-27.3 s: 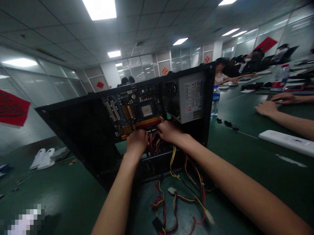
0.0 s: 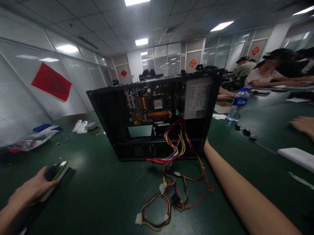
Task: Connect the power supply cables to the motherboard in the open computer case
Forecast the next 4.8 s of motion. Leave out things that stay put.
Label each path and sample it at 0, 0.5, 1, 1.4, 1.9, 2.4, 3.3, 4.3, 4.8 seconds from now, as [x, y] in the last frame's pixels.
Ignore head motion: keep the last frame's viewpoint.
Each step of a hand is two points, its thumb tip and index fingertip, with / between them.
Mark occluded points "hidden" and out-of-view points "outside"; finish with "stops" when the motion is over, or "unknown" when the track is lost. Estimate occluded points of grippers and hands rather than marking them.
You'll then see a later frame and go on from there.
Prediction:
multicolored power supply cable bundle: [172, 153] [172, 153] [164, 145] [159, 128] [145, 129] [147, 133] [155, 133] [161, 129] [160, 127]
black smartphone with green edge: [51, 179] [61, 161] stops
left hand: [59, 176]/[50, 166] [144, 173]/[151, 157] [147, 146]/[150, 144] [149, 123]/[151, 116] [142, 130]/[148, 113] [140, 126]/[145, 113] [148, 116]/[149, 107] [152, 126]/[153, 100] [151, 124]/[152, 100]

